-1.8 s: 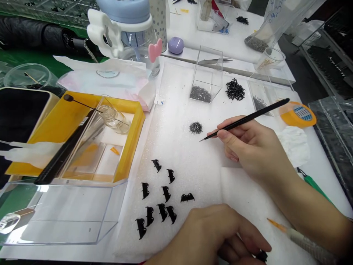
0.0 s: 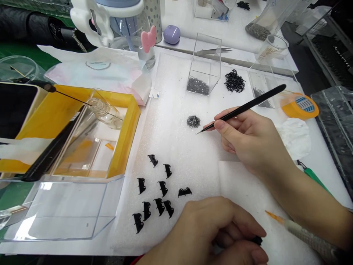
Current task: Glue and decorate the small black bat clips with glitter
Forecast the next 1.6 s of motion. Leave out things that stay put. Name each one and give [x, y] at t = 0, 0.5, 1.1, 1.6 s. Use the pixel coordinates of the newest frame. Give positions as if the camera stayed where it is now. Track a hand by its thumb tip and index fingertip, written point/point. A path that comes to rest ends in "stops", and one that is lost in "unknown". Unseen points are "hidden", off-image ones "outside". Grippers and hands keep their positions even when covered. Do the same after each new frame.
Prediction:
black fine-tipped tweezers: [242, 109] [240, 108] [240, 108] [289, 130]
small black bat clip: [257, 241] [250, 226] [249, 223] [238, 208]
left hand: [268, 258]/[263, 241] [265, 240]/[251, 235] [258, 234]/[251, 229] [249, 212]/[237, 208]
right hand: [214, 122]/[215, 120] [213, 122]/[214, 119] [212, 122]/[214, 119] [263, 151]/[259, 152]

